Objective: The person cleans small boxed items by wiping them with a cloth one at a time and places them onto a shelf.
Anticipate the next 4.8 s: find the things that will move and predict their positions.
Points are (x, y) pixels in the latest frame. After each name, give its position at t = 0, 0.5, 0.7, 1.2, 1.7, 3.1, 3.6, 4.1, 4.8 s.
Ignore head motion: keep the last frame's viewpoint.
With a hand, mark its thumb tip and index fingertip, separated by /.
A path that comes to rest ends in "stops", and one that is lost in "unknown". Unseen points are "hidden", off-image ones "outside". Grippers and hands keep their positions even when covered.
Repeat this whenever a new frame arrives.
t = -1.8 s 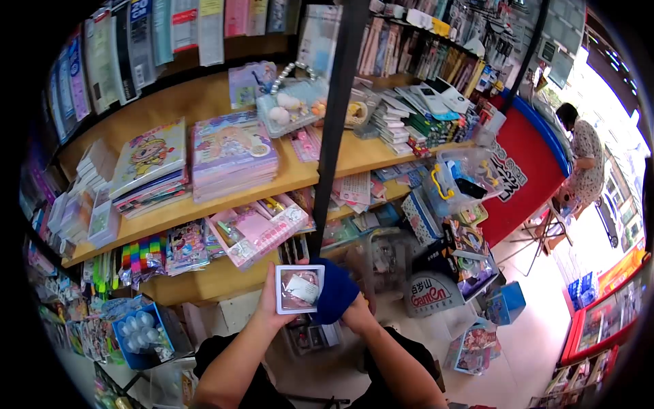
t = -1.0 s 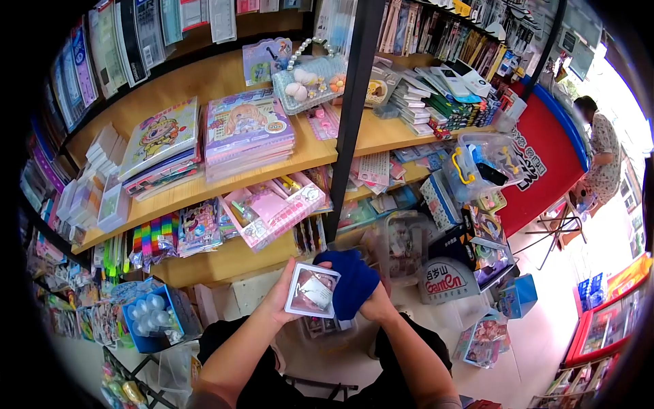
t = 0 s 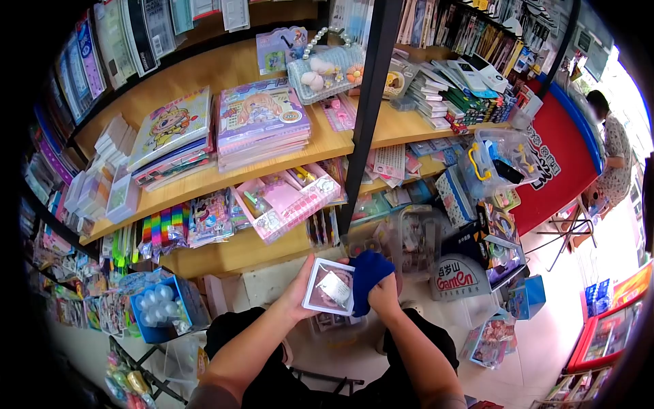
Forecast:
blue cloth: (370, 276) (371, 280) (373, 279) (365, 276) (368, 279) (365, 278) (355, 268) (364, 280) (361, 278)
left hand: (309, 252)/(346, 263) (309, 252)/(349, 264) (309, 251)/(349, 263) (306, 251)/(345, 260) (316, 258)/(348, 268) (295, 245)/(336, 252) (299, 245)/(334, 251) (304, 246)/(338, 254) (308, 253)/(342, 263)
right hand: (357, 277)/(360, 275) (358, 278)/(359, 269) (366, 263)/(360, 262) (357, 277)/(358, 265) (357, 280)/(356, 266) (349, 281)/(352, 259) (350, 286)/(347, 265) (354, 284)/(354, 259) (363, 281)/(357, 260)

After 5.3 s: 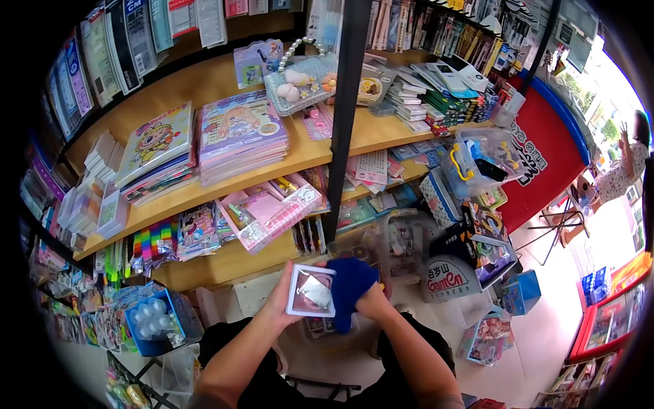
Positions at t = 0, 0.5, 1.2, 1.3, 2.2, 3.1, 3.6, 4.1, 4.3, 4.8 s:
white square box with clear window: (312, 291) (318, 291) (319, 294) (317, 293) (323, 301) (319, 300) (317, 298) (322, 301) (320, 294) (325, 301)
blue cloth: (352, 286) (363, 281) (358, 286) (357, 289) (363, 290) (360, 287) stops
left hand: (284, 258)/(323, 265) (286, 256)/(330, 260) (296, 261)/(333, 267) (293, 260)/(331, 266) (301, 264)/(340, 272) (297, 264)/(334, 272) (293, 261)/(334, 271) (303, 264)/(339, 276) (296, 257)/(337, 268) (306, 265)/(341, 275)
right hand: (341, 289)/(334, 270) (354, 269)/(346, 265) (349, 284)/(347, 272) (345, 284)/(343, 269) (357, 279)/(356, 273) (352, 291)/(354, 286) (349, 291)/(353, 284) (351, 280)/(350, 277) (351, 273)/(345, 269) (354, 270)/(351, 273)

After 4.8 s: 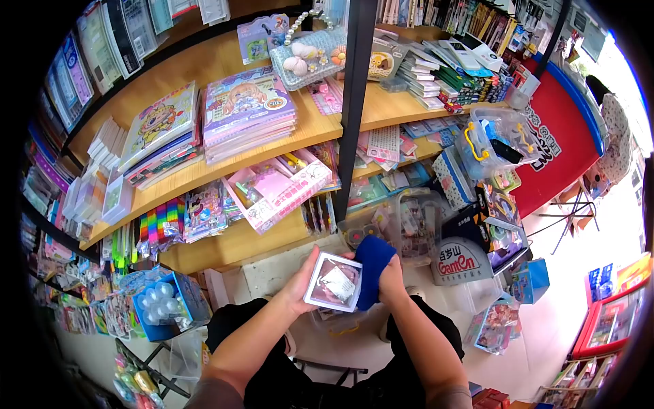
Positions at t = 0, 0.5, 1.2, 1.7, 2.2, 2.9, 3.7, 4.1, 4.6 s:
white square box with clear window: (334, 282) (322, 270) (331, 280) (321, 270) (322, 271) (325, 277) (327, 282) (325, 282) (319, 271)
blue cloth: (373, 266) (360, 268) (373, 268) (357, 263) (357, 272) (375, 261) (368, 266) (367, 266) (359, 263)
left hand: (314, 244)/(351, 255) (296, 235)/(336, 240) (306, 241)/(348, 253) (294, 235)/(336, 240) (297, 234)/(339, 241) (296, 237)/(342, 247) (309, 245)/(345, 257) (304, 243)/(343, 253) (293, 235)/(334, 241)
right hand: (365, 250)/(362, 253) (348, 282)/(349, 258) (369, 262)/(364, 250) (348, 281)/(345, 265) (351, 270)/(348, 261) (351, 261)/(346, 248) (361, 274)/(360, 264) (357, 271)/(354, 257) (344, 285)/(345, 252)

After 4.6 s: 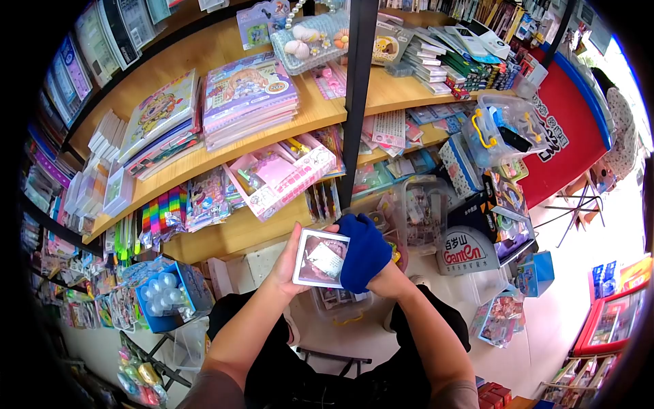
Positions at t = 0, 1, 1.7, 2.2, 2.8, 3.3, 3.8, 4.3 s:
white square box with clear window: (322, 259) (327, 255) (324, 246) (326, 244) (325, 244) (327, 245) (344, 261) (357, 268)
blue cloth: (364, 251) (371, 257) (367, 262) (369, 262) (361, 263) (356, 274) (356, 279) (370, 283)
left hand: (295, 221)/(338, 227) (296, 220)/(338, 225) (290, 215)/(331, 214) (292, 214)/(332, 215) (312, 221)/(332, 215) (318, 222)/(332, 217) (348, 244)/(352, 240) (362, 283)/(362, 244)
right hand: (348, 273)/(349, 239) (361, 252)/(356, 238) (365, 264)/(358, 248) (370, 254)/(366, 243) (357, 259)/(353, 250) (361, 269)/(363, 252) (338, 289)/(356, 233) (350, 297)/(367, 239)

